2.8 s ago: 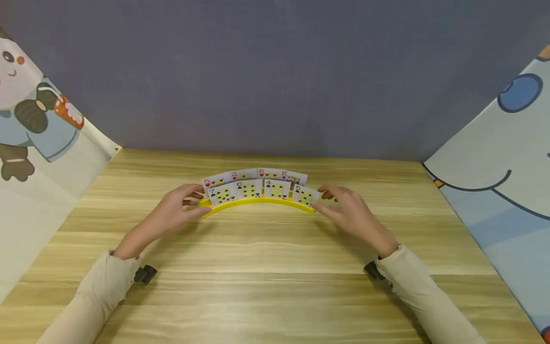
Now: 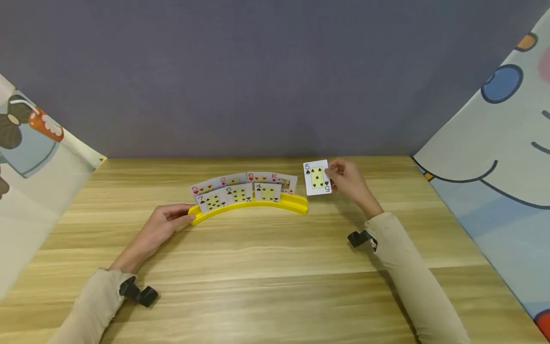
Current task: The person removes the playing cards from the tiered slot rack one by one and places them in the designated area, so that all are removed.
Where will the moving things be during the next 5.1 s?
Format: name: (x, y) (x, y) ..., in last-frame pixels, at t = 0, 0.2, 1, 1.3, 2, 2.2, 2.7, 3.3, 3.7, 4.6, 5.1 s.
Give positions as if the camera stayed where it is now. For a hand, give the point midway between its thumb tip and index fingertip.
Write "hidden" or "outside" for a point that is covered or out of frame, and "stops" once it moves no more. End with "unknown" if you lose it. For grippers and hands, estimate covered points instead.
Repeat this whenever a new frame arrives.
five of spades playing card: (317, 178) (311, 186) (308, 188) stops
right hand: (329, 172) (324, 180) (319, 184) (319, 184) (319, 184) (318, 183) (317, 177) (312, 168) (302, 164) (277, 190) (272, 197)

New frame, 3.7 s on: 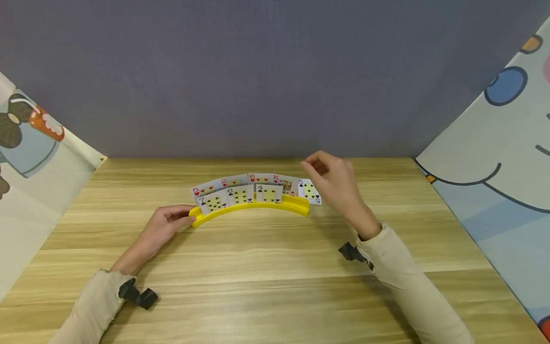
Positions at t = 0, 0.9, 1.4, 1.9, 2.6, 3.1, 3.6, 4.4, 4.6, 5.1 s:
four of spades playing card: (269, 194) (269, 195) (267, 196) (268, 196) (276, 190) (284, 180) (318, 172) (335, 182) (335, 186) (335, 191)
right hand: (305, 165) (279, 191) (273, 199) (273, 201) (281, 195) (293, 184) (327, 169) (344, 182) (344, 187) (344, 193)

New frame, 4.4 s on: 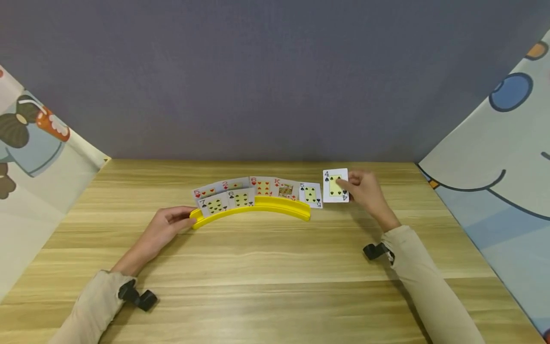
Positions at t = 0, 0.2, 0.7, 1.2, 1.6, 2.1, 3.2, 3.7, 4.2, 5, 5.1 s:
four of spades playing card: (336, 185) (336, 190) (337, 195) (335, 196) stops
right hand: (346, 186) (345, 191) (346, 197) (345, 198) (346, 198) (346, 198) (332, 185) (318, 178) (297, 176) (252, 189) (250, 191)

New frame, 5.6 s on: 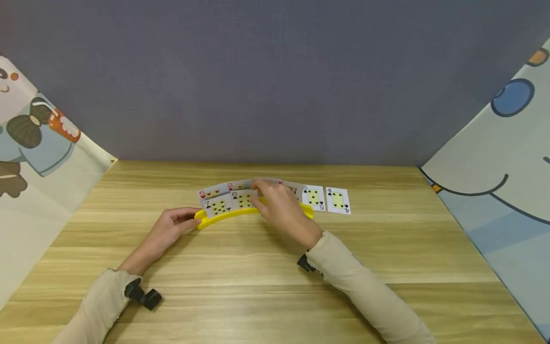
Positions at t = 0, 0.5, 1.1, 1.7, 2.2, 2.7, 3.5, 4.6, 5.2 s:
six of spades playing card: (245, 201) (244, 203) (245, 203) (247, 204) (245, 203) (250, 204) (293, 200) (351, 180) (365, 190)
right hand: (251, 196) (250, 200) (249, 206) (250, 204) (249, 205) (253, 204) (297, 201) (358, 172) (371, 181)

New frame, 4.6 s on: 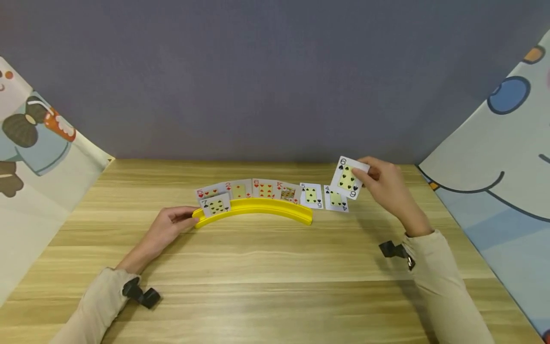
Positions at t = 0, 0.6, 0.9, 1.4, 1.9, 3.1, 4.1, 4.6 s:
six of spades playing card: (349, 178) (363, 188) (364, 198) (363, 200) stops
right hand: (356, 170) (369, 179) (368, 187) (368, 194) (369, 193) (353, 182) (305, 174) (272, 175)

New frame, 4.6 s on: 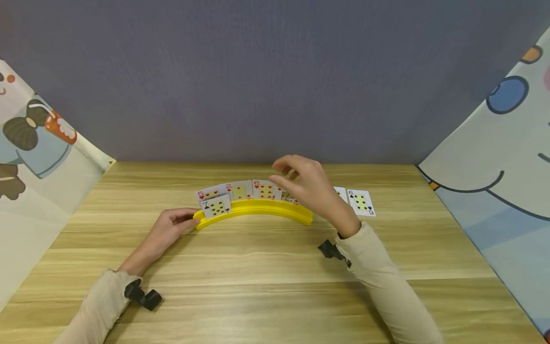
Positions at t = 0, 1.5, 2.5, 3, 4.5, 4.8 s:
seven of spades playing card: (217, 206) (217, 210) (217, 207) (225, 204) (343, 190) (359, 186)
right hand: (273, 176) (217, 213) (219, 208) (228, 207) (356, 193) (371, 187)

